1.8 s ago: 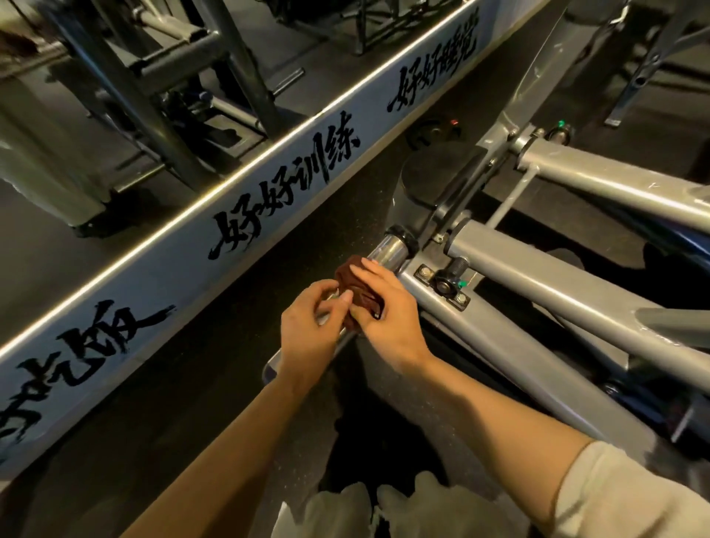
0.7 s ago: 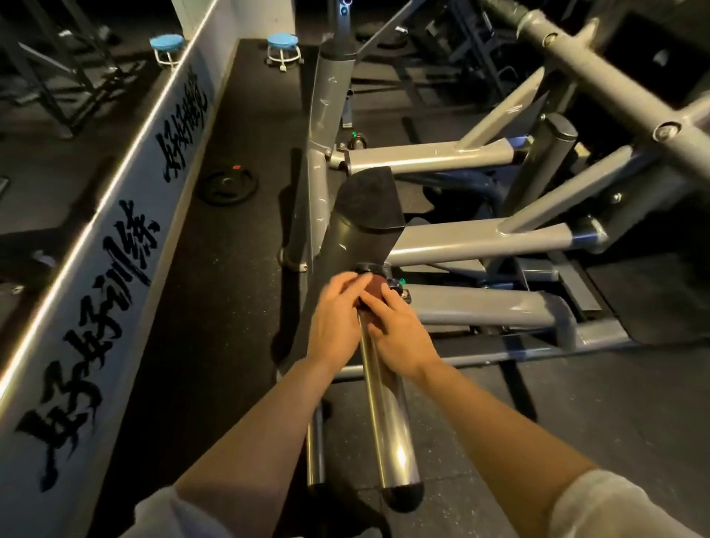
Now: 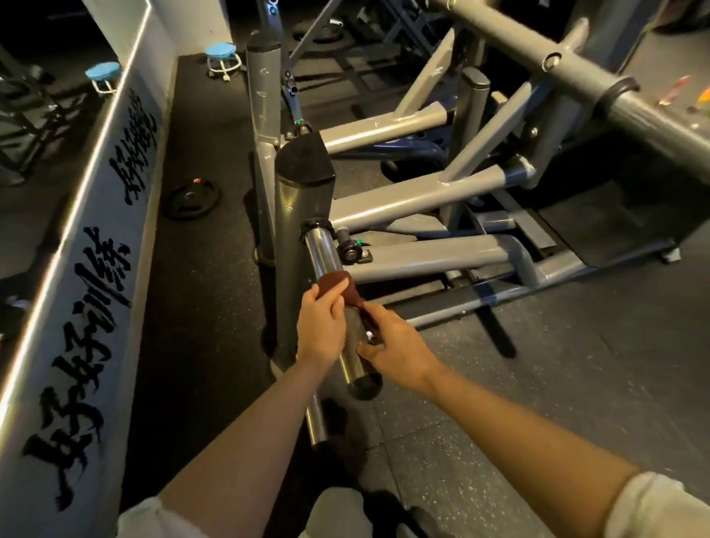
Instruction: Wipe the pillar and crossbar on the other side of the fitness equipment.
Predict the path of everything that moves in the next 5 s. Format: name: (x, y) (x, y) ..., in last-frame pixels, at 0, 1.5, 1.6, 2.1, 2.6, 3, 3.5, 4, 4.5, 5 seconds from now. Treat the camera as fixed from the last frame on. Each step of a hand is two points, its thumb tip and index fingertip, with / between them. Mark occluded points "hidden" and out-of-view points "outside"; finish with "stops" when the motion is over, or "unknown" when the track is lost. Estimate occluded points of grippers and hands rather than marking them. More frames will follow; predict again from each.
reddish-brown cleaning cloth: (341, 291) (297, 239) (291, 212) (263, 195) (273, 219) (275, 234) (270, 222) (263, 203) (270, 164) (265, 206)
left hand: (338, 296)/(344, 276) (267, 235)/(284, 207) (264, 202)/(275, 169) (264, 189)/(284, 163) (264, 188)/(284, 162) (261, 181)/(282, 162) (263, 181)/(280, 164) (270, 165)/(283, 151) (266, 170)/(281, 151) (266, 176)/(283, 154)
right hand: (356, 343)/(355, 301) (313, 220)/(315, 222) (314, 196)/(310, 193) (277, 201)/(275, 188) (281, 224)/(282, 212) (280, 237)/(287, 228) (273, 225)/(289, 223) (259, 206)/(264, 204) (257, 167)/(270, 171) (271, 208)/(277, 208)

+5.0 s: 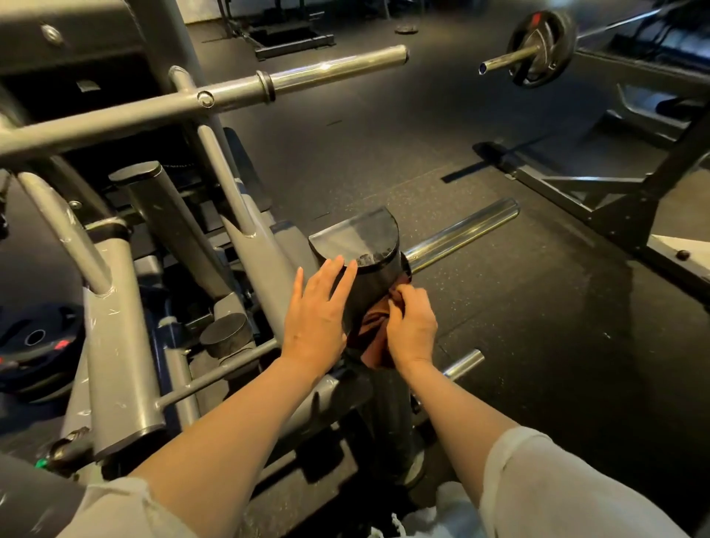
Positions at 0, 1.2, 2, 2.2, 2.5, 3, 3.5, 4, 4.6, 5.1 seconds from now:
reddish-brown cleaning cloth: (379, 324) (406, 287) (410, 302) (413, 336) (411, 350) (413, 366) (412, 399) (415, 401) (420, 384) (435, 374)
left hand: (333, 334)/(348, 266) (393, 370)/(390, 315) (404, 379)/(397, 330) (409, 374)/(399, 332) (405, 396)/(396, 350) (409, 398)/(402, 366) (399, 434)/(402, 394) (403, 444)/(404, 409) (428, 430)/(426, 398) (431, 417)/(425, 389)
right hand: (393, 302)/(391, 296) (408, 302)/(404, 282) (414, 314)/(411, 292) (415, 341)/(409, 324) (416, 353)/(409, 340) (414, 365)/(407, 359) (419, 404)/(413, 389) (419, 413)/(413, 397) (421, 408)/(411, 398) (436, 398)/(424, 374)

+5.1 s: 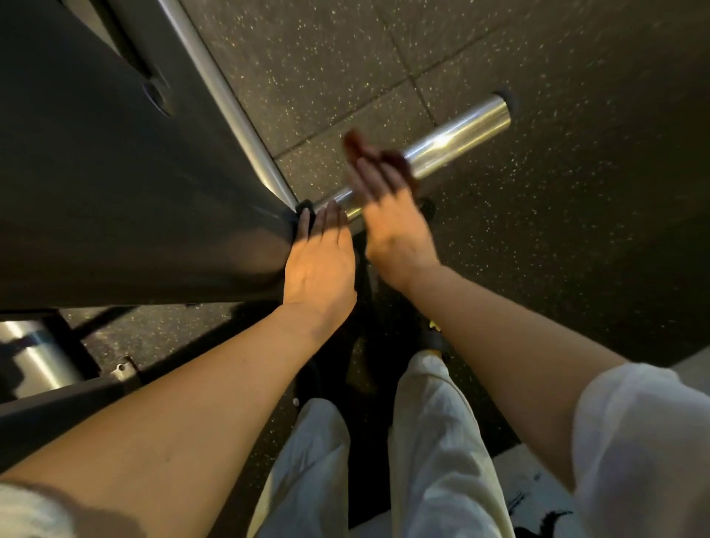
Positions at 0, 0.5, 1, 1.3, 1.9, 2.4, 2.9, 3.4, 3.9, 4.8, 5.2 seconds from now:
reddish-brown cleaning cloth: (375, 162) (439, 116) (480, 97) (405, 152) (383, 165) (333, 196) (404, 138) (468, 97) (300, 210) (316, 285) (321, 282)
left hand: (348, 261)/(345, 199) (365, 253)/(356, 189) (373, 241)/(370, 181) (375, 243)/(371, 180) (353, 282)/(340, 217) (338, 290)/(327, 233) (349, 282)/(342, 217) (364, 255)/(348, 192) (279, 366)/(281, 286) (247, 356)/(266, 301) (256, 351)/(274, 298)
right hand: (370, 218)/(349, 162) (426, 183)/(419, 132) (478, 161)/(472, 101) (413, 199)/(388, 148) (398, 192)/(373, 151) (323, 234)/(308, 184) (404, 193)/(390, 140) (478, 156)/(466, 99) (312, 237)/(302, 194) (306, 302)/(317, 267) (307, 302)/(318, 270)

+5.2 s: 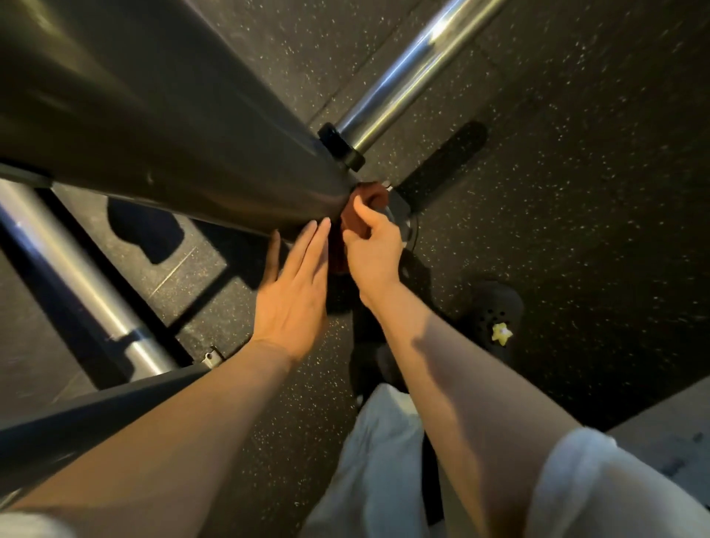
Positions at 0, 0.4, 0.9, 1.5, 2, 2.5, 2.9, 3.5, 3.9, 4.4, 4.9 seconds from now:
reddish-brown cleaning cloth: (359, 212) (372, 235) (361, 231) (383, 212) (398, 221) (393, 248) (385, 250) (377, 248) (384, 239) (360, 231) (349, 245)
left hand: (305, 297)/(312, 235) (308, 286)/(325, 232) (317, 268)/(329, 229) (325, 249)/(336, 211) (328, 268)/(353, 228) (306, 281)/(316, 249) (309, 285)/(317, 250) (309, 277)/(320, 247) (311, 275)/(323, 248) (310, 270)/(307, 245) (305, 265)/(292, 240)
right hand: (348, 235)/(354, 201) (366, 248)/(372, 221) (357, 235)/(361, 207) (379, 230)/(379, 205) (395, 231)/(390, 210) (370, 258)/(381, 237) (360, 257)/(372, 238) (347, 267)/(356, 245) (358, 259)/(367, 236) (348, 249)/(363, 229) (333, 255)/(337, 258)

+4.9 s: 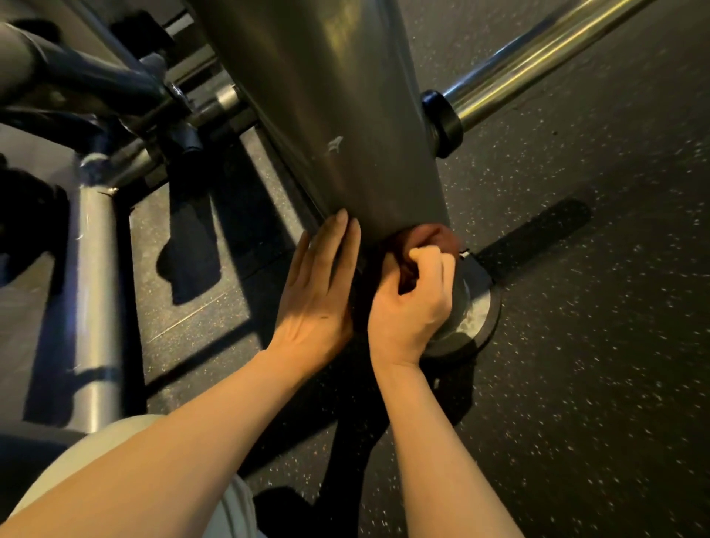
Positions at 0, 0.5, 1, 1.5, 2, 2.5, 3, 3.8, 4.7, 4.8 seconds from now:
reddish-brown cleaning cloth: (422, 246) (412, 217) (370, 297) (373, 293) (359, 271) (361, 267) (427, 337) (429, 349) (398, 310) (376, 266)
left hand: (353, 270)/(347, 218) (337, 284)/(345, 222) (356, 284)/(350, 248) (379, 295)/(366, 287) (370, 266)/(360, 261) (375, 269)/(357, 264) (410, 326)/(394, 321) (408, 334)/(399, 328) (374, 317)/(366, 289) (366, 297)/(356, 273)
right hand: (396, 260)/(401, 265) (395, 243)/(390, 246) (376, 304)/(356, 278) (412, 251)/(411, 246) (413, 251)/(413, 247) (419, 259)/(415, 245) (458, 315)/(450, 271) (455, 315)/(450, 272) (424, 330)/(414, 320) (405, 283)/(394, 272)

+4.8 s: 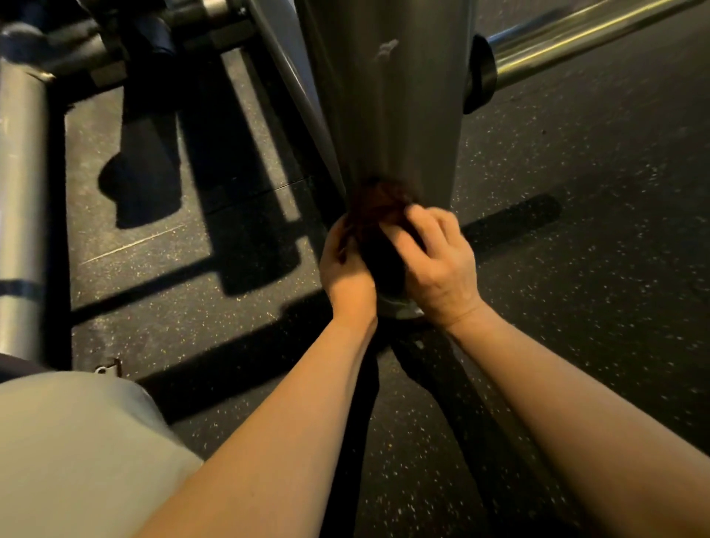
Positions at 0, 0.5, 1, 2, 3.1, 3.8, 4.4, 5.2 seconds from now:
reddish-brown cleaning cloth: (378, 211) (355, 119) (361, 76) (374, 20) (347, 48) outside (292, 84) (380, 193)
left hand: (356, 245)/(350, 219) (310, 138)/(300, 119) (322, 101)/(312, 60) (339, 117)/(336, 78) (327, 113)/(326, 50) outside (326, 116)/(311, 72) (377, 184)/(368, 151)
right hand: (405, 232)/(394, 221) (370, 173)/(357, 154) (397, 49)/(365, 11) (400, 20)/outside (349, 71)/(332, 13) outside outside (418, 196)/(404, 137)

